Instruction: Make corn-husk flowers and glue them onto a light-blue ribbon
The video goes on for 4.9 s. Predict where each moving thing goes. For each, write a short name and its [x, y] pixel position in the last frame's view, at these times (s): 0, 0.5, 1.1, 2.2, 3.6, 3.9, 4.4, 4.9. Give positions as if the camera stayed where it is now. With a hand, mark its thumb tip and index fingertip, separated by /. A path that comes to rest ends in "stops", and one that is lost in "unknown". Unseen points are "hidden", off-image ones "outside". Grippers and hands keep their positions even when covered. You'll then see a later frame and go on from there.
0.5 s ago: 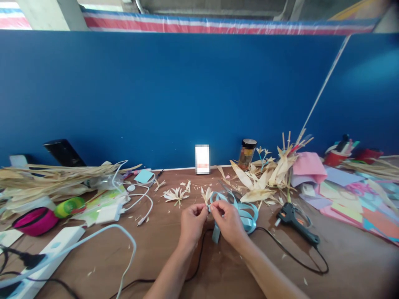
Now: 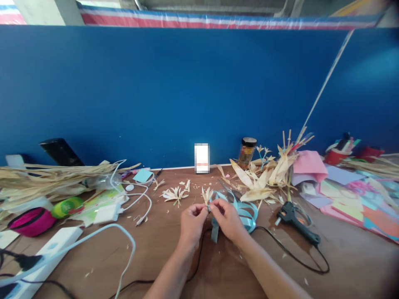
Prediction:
left hand: [210, 208]/[210, 208] [213, 209]/[215, 206] [213, 210]/[214, 209] [211, 210]/[211, 209] [213, 209]/[213, 208] [213, 209]/[211, 210] [213, 209]/[212, 210] [215, 209]/[210, 216]

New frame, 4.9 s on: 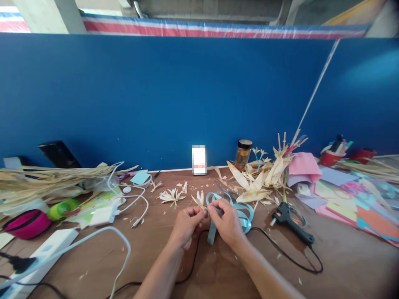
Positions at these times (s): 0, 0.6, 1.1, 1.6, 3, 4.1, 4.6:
small corn-husk flower: [199, 199] [198, 199] [199, 199] [189, 196] [197, 196] [203, 198] [203, 196]
left hand: [210, 209]/[205, 216] [209, 210]/[205, 215] [206, 212]/[201, 216] [200, 206]/[196, 209] [204, 209]/[202, 211] [207, 211]/[202, 202] [205, 209]/[202, 209]
right hand: [211, 206]/[209, 211] [210, 205]/[208, 210] [208, 207]/[207, 212] [205, 213]/[208, 208] [203, 206]/[203, 213] [207, 209]/[207, 212] [208, 206]/[206, 209]

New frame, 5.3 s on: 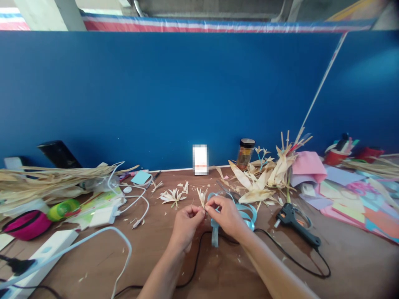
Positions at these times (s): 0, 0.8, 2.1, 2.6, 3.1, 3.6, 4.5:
small corn-husk flower: [202, 198] [203, 195] [205, 183] [210, 190] [212, 204] [210, 196] [209, 195]
left hand: [206, 210]/[204, 214] [201, 209]/[203, 215] [210, 197]/[212, 197] [211, 204]/[211, 207] [214, 221]/[211, 225] [215, 210]/[210, 214] [214, 205]/[212, 210]
right hand: [209, 206]/[207, 210] [207, 207]/[202, 209] [212, 194]/[209, 199] [214, 200]/[211, 206] [215, 214]/[215, 222] [211, 204]/[212, 211] [213, 202]/[209, 207]

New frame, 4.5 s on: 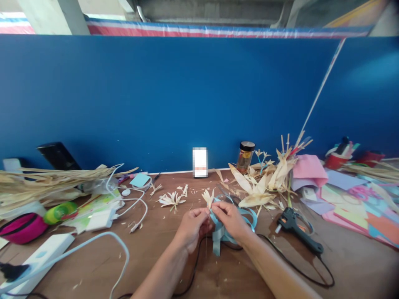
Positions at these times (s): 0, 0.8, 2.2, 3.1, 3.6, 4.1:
small corn-husk flower: [208, 199] [206, 203] [207, 206] [211, 207] [209, 204] [207, 203]
left hand: [213, 210]/[211, 215] [214, 215]/[211, 221] [215, 219]/[207, 223] [214, 220]/[209, 220] [215, 217]/[216, 215] [214, 216]/[215, 217]
right hand: [213, 207]/[208, 211] [213, 210]/[212, 216] [212, 214]/[212, 221] [213, 213]/[213, 220] stops

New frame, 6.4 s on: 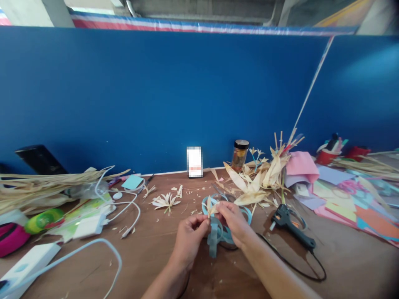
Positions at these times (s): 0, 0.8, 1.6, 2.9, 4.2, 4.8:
small corn-husk flower: [211, 208] [217, 214] [220, 217] [205, 205] [208, 206] [203, 205]
left hand: [211, 220]/[212, 221] [215, 224]/[217, 226] [218, 227]/[220, 228] [209, 218]/[209, 220] [212, 220]/[212, 223] [207, 217]/[206, 219]
right hand: [215, 204]/[218, 215] [217, 204]/[217, 208] [216, 208]/[221, 217] [218, 209]/[209, 202] [212, 212]/[210, 211] [216, 208]/[214, 195]

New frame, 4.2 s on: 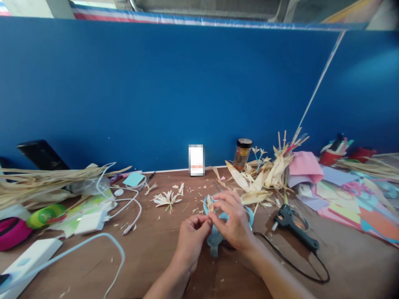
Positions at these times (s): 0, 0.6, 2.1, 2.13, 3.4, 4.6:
small corn-husk flower: [210, 205] [206, 203] [199, 199] [200, 199] [209, 201] [196, 195]
black hot glue gun: [291, 223] [291, 223] [316, 207] [314, 205] [223, 195] [223, 218]
left hand: [214, 219]/[214, 222] [209, 215]/[208, 218] [204, 211]/[205, 213] [204, 211]/[205, 214] [209, 216]/[210, 217] [200, 209]/[198, 210]
right hand: [215, 211]/[212, 210] [219, 207]/[216, 193] [311, 219]/[306, 216] [306, 215]/[300, 213] [209, 208]/[214, 203] [234, 223]/[224, 249]

